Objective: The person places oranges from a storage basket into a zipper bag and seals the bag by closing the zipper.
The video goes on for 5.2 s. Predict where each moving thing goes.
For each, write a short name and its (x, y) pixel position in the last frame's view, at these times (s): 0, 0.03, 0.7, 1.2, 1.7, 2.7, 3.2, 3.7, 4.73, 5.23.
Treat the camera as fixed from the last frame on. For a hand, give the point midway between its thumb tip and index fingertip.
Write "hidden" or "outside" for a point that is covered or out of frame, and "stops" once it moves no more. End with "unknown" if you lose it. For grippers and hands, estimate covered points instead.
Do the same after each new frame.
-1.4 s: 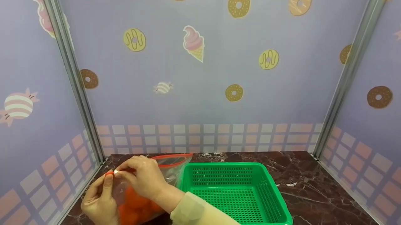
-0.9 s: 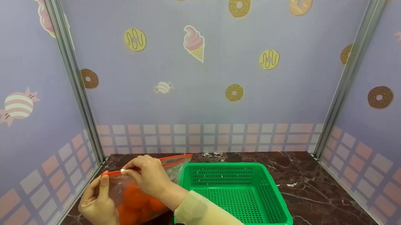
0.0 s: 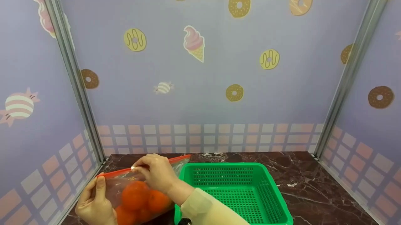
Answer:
left hand: (99, 173) (99, 173) (96, 174) (94, 175) (92, 176) (89, 177) (88, 177) (88, 177) (102, 172) (153, 172)
right hand: (131, 165) (131, 165) (138, 164) (146, 162) (150, 160) (163, 157) (170, 155) (174, 154) (138, 198) (133, 195)

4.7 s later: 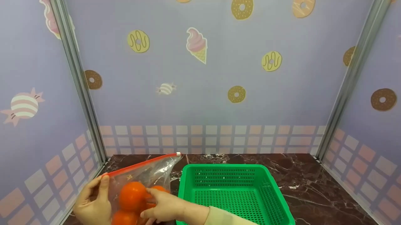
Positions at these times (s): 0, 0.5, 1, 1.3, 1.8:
left hand: (105, 172) (156, 173) (105, 180) (121, 184) unknown
right hand: (141, 198) (136, 195) (151, 183) (151, 183) unknown

